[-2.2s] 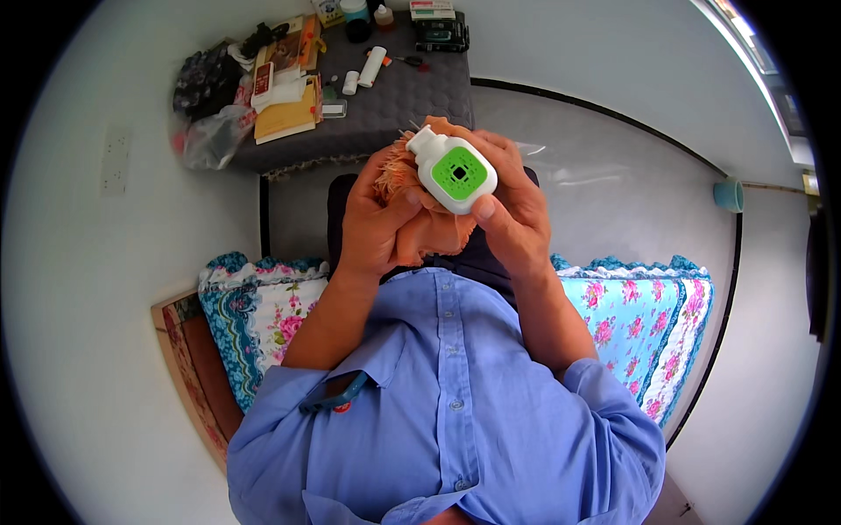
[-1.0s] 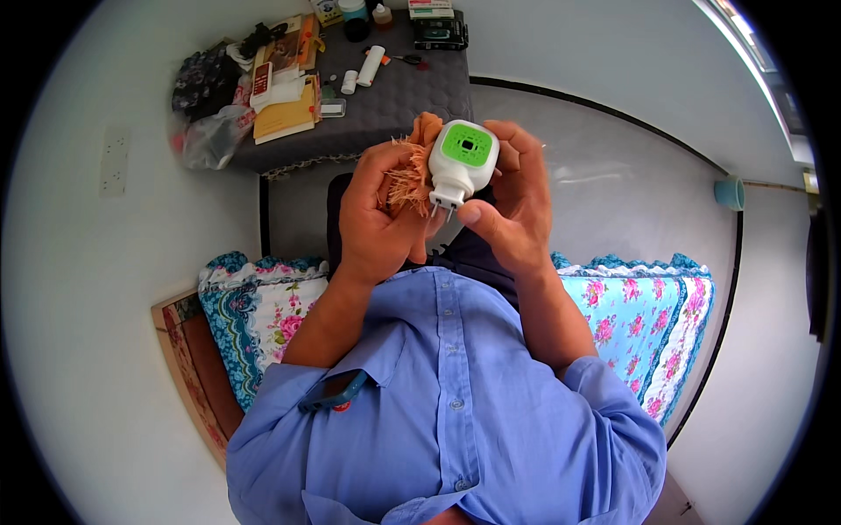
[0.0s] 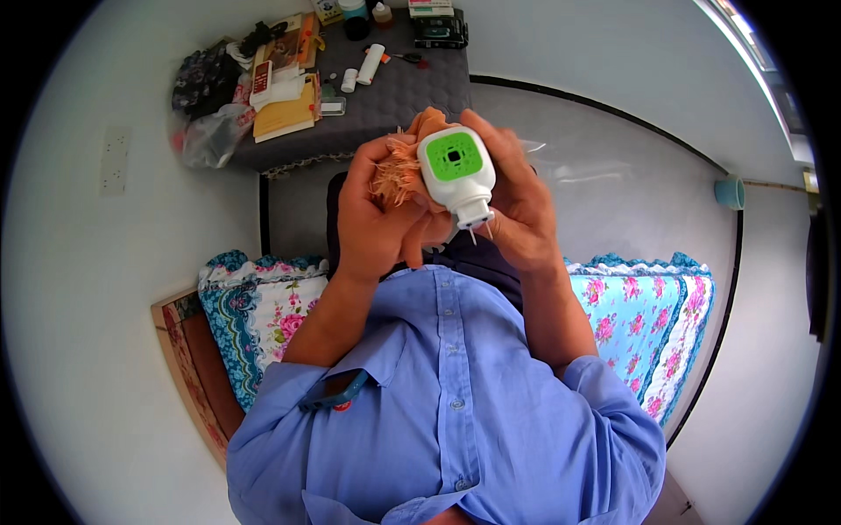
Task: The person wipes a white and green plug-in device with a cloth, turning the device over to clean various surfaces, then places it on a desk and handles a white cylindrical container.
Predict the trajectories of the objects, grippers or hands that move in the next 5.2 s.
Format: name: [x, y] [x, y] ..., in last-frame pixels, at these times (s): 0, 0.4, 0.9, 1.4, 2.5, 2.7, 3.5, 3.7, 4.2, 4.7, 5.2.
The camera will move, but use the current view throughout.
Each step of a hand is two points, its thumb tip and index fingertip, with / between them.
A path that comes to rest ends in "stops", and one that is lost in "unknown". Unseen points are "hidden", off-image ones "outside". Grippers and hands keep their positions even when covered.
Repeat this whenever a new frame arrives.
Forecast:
white and green plug-in device: [456, 169] [476, 150] [467, 168] [473, 155] [457, 166] [445, 165] [475, 165] [481, 158] [480, 171] [492, 171] [451, 155]
orange fringed cloth: [406, 180] [410, 177] [410, 160] [426, 168] [404, 178] [397, 175] [413, 172] [416, 172] [416, 176] [425, 184] [406, 180]
left hand: [427, 188]/[406, 136] [432, 188]/[407, 128] [414, 187]/[391, 127] [437, 210]/[420, 133] [399, 162]/[396, 114] [394, 158]/[383, 117] [415, 179]/[391, 118] [418, 176]/[394, 117] [427, 191]/[399, 120] [432, 206]/[430, 148] [413, 175]/[385, 123]
right hand: [476, 218]/[472, 112] [506, 180]/[486, 109] [451, 195]/[462, 135] [453, 180]/[480, 131] [454, 190]/[480, 136] [432, 217]/[465, 142] [525, 193]/[483, 122] [484, 212]/[486, 122] [538, 143]/[473, 129] [538, 136]/[485, 134] [447, 191]/[492, 136]

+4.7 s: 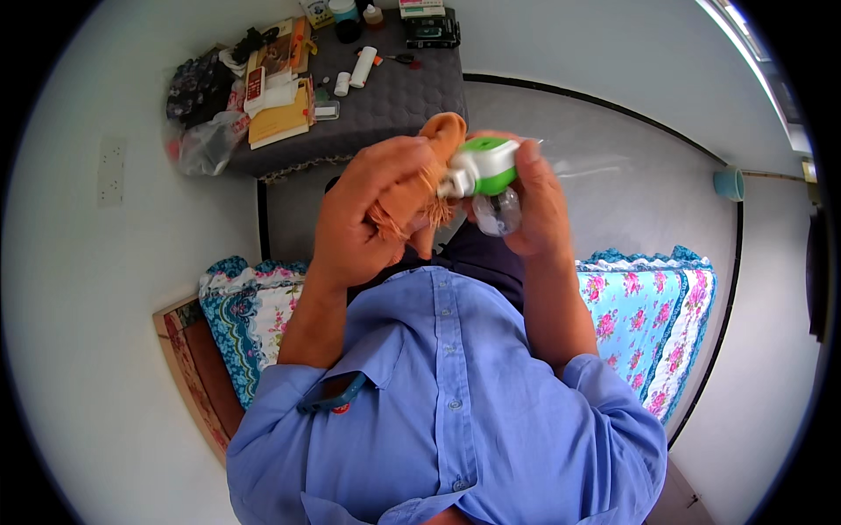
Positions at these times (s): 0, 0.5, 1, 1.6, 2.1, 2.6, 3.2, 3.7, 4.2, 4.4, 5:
white and green plug-in device: [484, 173] [440, 159] [445, 155] [449, 156] [453, 156] [471, 156] [468, 168] [493, 161] [461, 151] [462, 159] [482, 154]
orange fringed cloth: [415, 189] [397, 185] [401, 183] [448, 148] [405, 181] [403, 180] [405, 165] [406, 164] [420, 199] [405, 176] [424, 174]
left hand: [423, 211]/[418, 153] [402, 181]/[374, 128] [409, 188]/[388, 132] [441, 217]/[474, 174] [414, 181]/[386, 123] [403, 178]/[388, 133] [424, 183]/[396, 132] [391, 160]/[389, 126] [402, 166]/[420, 144] [408, 177]/[395, 138] [434, 184]/[411, 132]
right hand: [529, 136]/[475, 136] [437, 196]/[481, 138] [441, 196]/[459, 135] [451, 187]/[459, 147] [497, 172]/[479, 118] [462, 190]/[473, 117] [442, 190]/[479, 138] [484, 173]/[508, 126] [449, 167]/[494, 131] [446, 171]/[480, 132] [447, 181]/[498, 135]

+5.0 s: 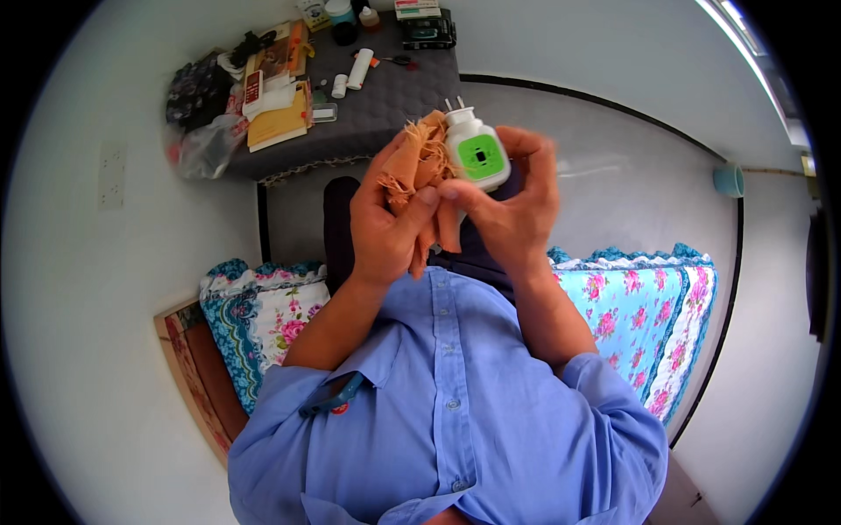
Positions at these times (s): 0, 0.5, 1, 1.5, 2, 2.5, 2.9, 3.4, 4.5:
white and green plug-in device: [477, 152] [473, 129] [476, 130] [469, 146] [462, 149] [467, 150] [498, 191] [457, 167] [475, 166]
orange fringed cloth: [419, 173] [421, 175] [425, 181] [414, 176] [409, 178] [409, 170] [452, 172] [406, 163] [404, 172]
left hand: [429, 183]/[406, 132] [428, 189]/[405, 136] [432, 194]/[406, 137] [424, 192]/[401, 136] [422, 192]/[398, 136] [422, 197]/[399, 138] [433, 208]/[468, 165] [406, 169]/[381, 122] [404, 174]/[397, 134]
right hand: [442, 180]/[492, 133] [453, 161]/[495, 119] [453, 160]/[502, 112] [448, 175]/[490, 109] [444, 179]/[486, 121] [462, 174]/[488, 116] [444, 213]/[458, 147] [447, 208]/[475, 125] [466, 203]/[472, 127]

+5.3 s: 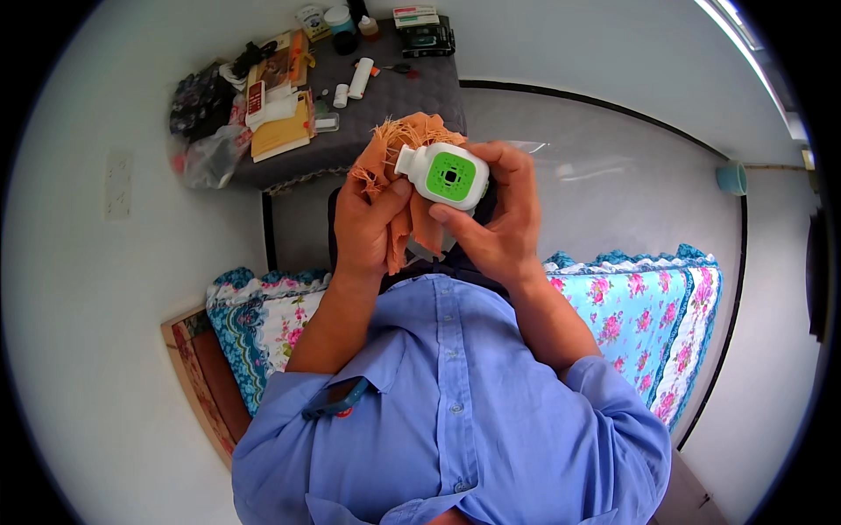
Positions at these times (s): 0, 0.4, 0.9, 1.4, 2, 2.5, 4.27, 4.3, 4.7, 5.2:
white and green plug-in device: [447, 175] [453, 142] [476, 130] [486, 187] [455, 177] [472, 158] [472, 175] [469, 171] [449, 183] [485, 153]
orange fringed cloth: [406, 184] [408, 177] [424, 184] [464, 145] [406, 134] [412, 156] [426, 154] [420, 155] [400, 158] [428, 179]
left hand: [407, 178]/[400, 141] [416, 180]/[405, 143] [430, 190]/[415, 143] [465, 207]/[485, 158] [409, 158]/[394, 122] [425, 182]/[405, 144] [416, 192]/[433, 135] [416, 190]/[428, 133] [411, 173]/[398, 134] [443, 187]/[420, 137]
right hand: [435, 197]/[480, 140] [452, 185]/[483, 129] [464, 161]/[503, 110] [461, 182]/[491, 128] [451, 210]/[498, 144] [461, 192]/[507, 133] [458, 206]/[480, 143] [457, 208]/[484, 142] [457, 219]/[469, 143] [463, 189]/[513, 133]

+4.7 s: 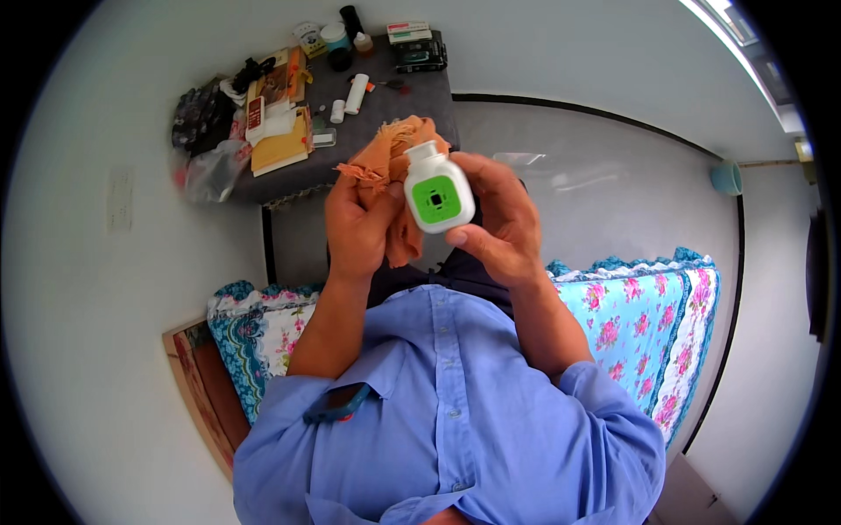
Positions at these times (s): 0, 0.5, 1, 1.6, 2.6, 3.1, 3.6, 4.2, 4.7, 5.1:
white and green plug-in device: [438, 193] [472, 164] [478, 157] [468, 164] [443, 171] [434, 195] [439, 178] [458, 165] [441, 189] [457, 175]
orange fringed cloth: [393, 171] [420, 190] [432, 197] [413, 199] [409, 232] [391, 199] [396, 200] [396, 202] [379, 200] [388, 198]
left hand: [403, 185]/[391, 148] [434, 197]/[411, 150] [441, 201]/[417, 160] [407, 189]/[413, 158] [393, 183]/[431, 165] [397, 196]/[397, 161] [414, 192]/[404, 161] [376, 182]/[390, 154] [356, 171]/[385, 146] [384, 189]/[393, 160]
right hand: [446, 227]/[456, 155] [452, 198]/[498, 144] [469, 189]/[502, 134] [443, 189]/[471, 134] [428, 209]/[462, 136] [434, 220]/[439, 163] [423, 204]/[459, 154] [435, 196]/[473, 146] [429, 225]/[460, 158] [446, 201]/[485, 139]

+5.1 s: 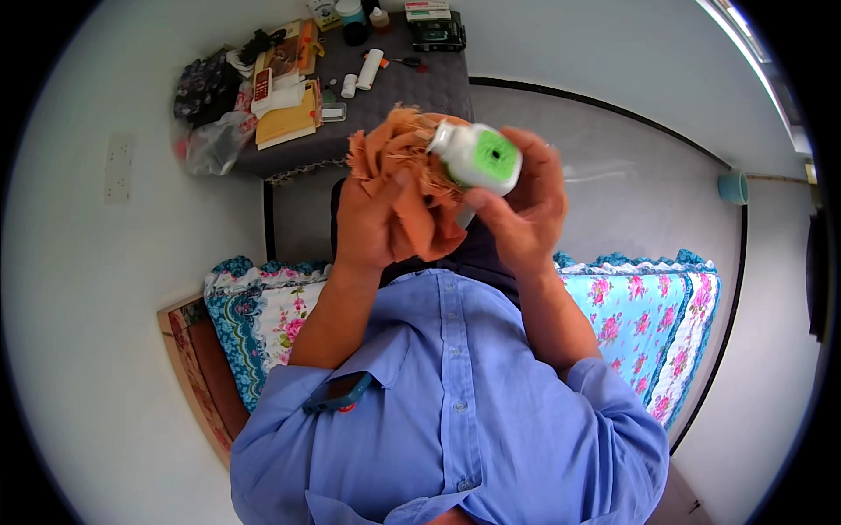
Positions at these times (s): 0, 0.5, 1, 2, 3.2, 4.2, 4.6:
white and green plug-in device: [482, 157] [461, 182] [471, 170] [460, 178] [460, 165] [459, 170] [480, 155]
left hand: [402, 167]/[411, 137] [345, 163]/[395, 134] [420, 173]/[411, 136] [400, 185]/[418, 142] [410, 173]/[413, 142] [400, 191]/[412, 144] [416, 193]/[411, 146]
right hand: [470, 184]/[513, 122] [449, 220]/[484, 144] [447, 202]/[500, 141] [444, 211]/[484, 154] [445, 210]/[486, 130] [475, 214]/[489, 146] [452, 200]/[491, 130]

